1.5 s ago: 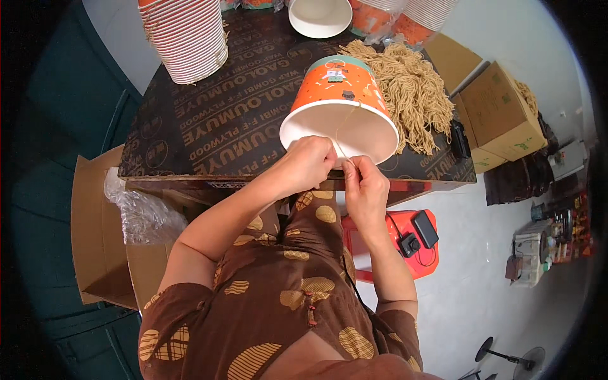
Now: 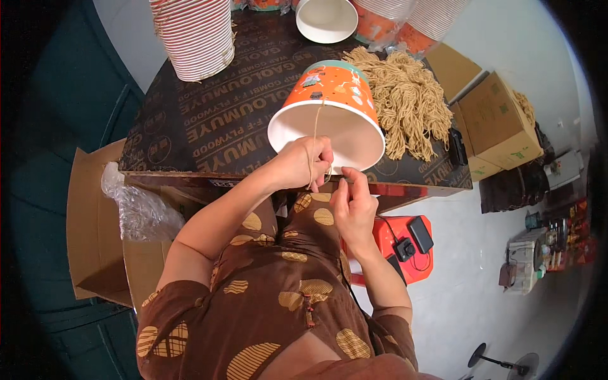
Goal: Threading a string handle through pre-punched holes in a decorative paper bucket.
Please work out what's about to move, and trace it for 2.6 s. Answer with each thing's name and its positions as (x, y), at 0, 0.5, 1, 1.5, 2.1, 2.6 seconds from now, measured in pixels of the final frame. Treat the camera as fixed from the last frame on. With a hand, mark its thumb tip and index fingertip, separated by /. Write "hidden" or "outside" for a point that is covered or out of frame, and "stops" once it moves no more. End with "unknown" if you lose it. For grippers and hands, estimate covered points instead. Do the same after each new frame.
right hand: (339, 183)/(344, 172) (320, 191)/(321, 190) (332, 175)/(336, 167) (330, 172)/(334, 169) (328, 176)/(332, 171) (327, 180)/(328, 171)

